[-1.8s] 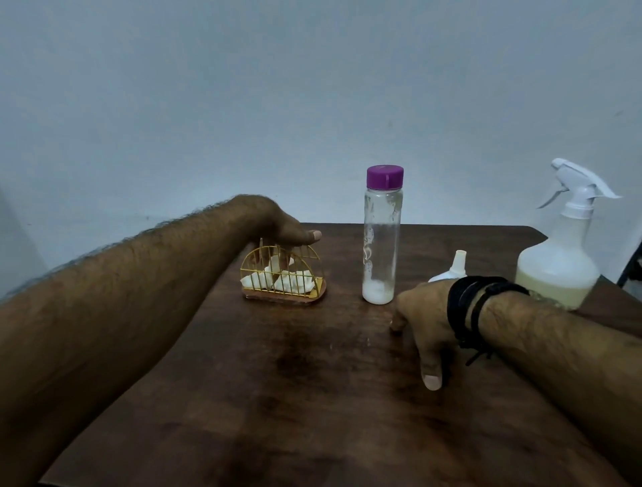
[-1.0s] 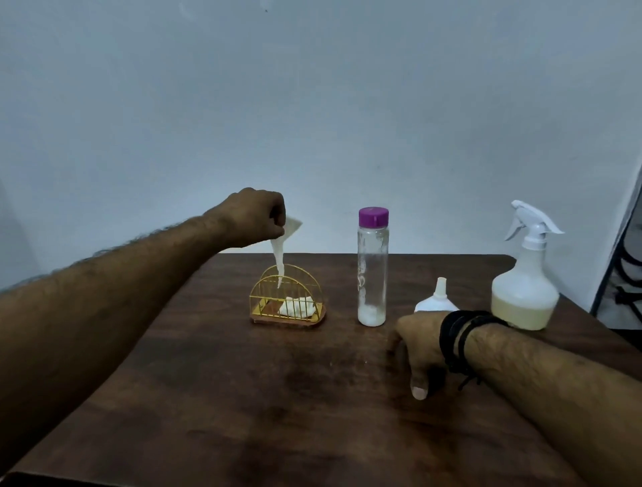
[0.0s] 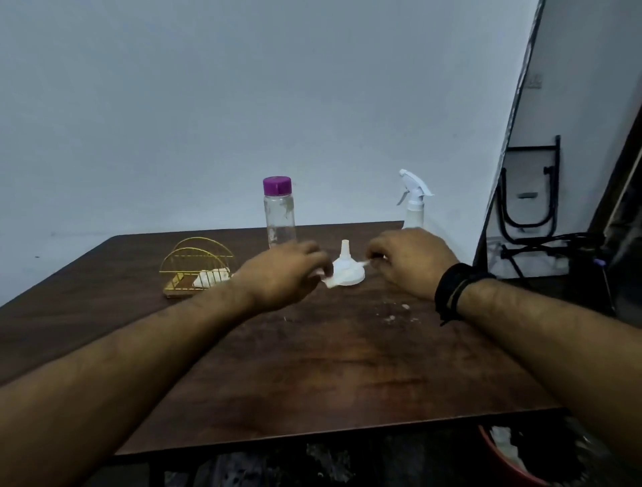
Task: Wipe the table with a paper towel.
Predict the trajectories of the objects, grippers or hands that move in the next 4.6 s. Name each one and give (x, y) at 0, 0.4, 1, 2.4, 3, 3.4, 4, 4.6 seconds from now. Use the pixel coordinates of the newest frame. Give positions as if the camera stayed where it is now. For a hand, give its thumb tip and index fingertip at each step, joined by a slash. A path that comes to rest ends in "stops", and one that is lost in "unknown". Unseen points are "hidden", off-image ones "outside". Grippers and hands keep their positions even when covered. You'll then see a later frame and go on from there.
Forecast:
white paper towel: (346, 271) (353, 310) (312, 323) (341, 322) (351, 360) (406, 378) (432, 336) (378, 326)
left hand: (319, 276)/(330, 268) (283, 280)/(283, 279) (264, 272)/(264, 276) (261, 268)/(260, 272) (261, 268)/(259, 275) (261, 267)/(262, 270) stops
right hand: (375, 258)/(366, 261) (325, 322)/(342, 314) (274, 356)/(297, 322) (291, 339)/(322, 322) (293, 394)/(326, 364) (374, 407)/(389, 398) (411, 360)/(417, 333) (353, 353)/(366, 326)

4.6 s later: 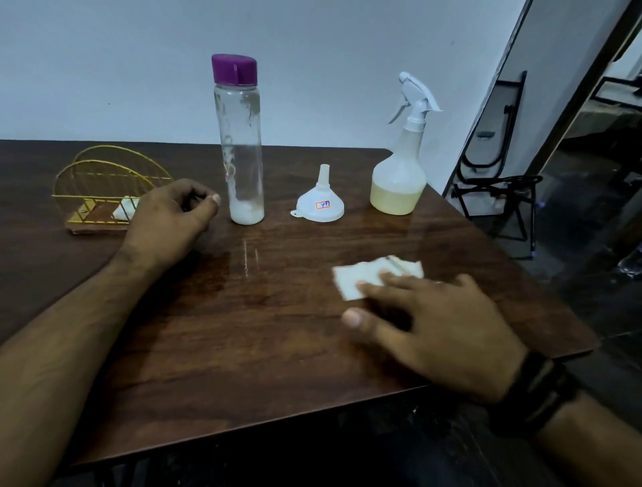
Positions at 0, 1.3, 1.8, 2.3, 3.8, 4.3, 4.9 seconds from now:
white paper towel: (377, 274) (430, 275) (428, 266) (322, 254) (335, 302) (356, 339) (396, 351)
right hand: (353, 313)/(354, 272) (402, 307)/(400, 270) (413, 298)/(404, 267) (259, 296)/(289, 260) (264, 354)/(304, 296) (329, 397)/(353, 369) (384, 389)/(395, 363)

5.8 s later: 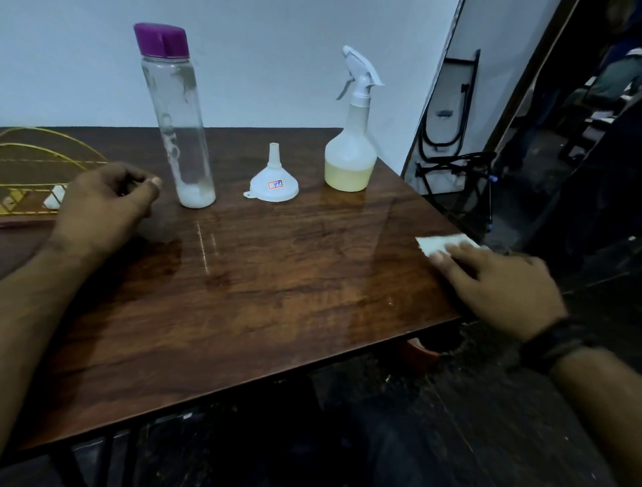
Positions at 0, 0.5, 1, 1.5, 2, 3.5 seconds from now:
white paper towel: (447, 244) (279, 252) (226, 247) (357, 213) (251, 268) (461, 236)
left hand: (160, 173)/(161, 185) (157, 176)/(157, 181) (156, 178)/(158, 182) (159, 180)/(160, 185) (227, 207)/(223, 210) (472, 201)/(463, 202)
right hand: (433, 254)/(438, 246) (257, 276)/(270, 251) (170, 280)/(202, 262) (324, 216)/(333, 212) (265, 268)/(263, 270) (461, 237)/(462, 236)

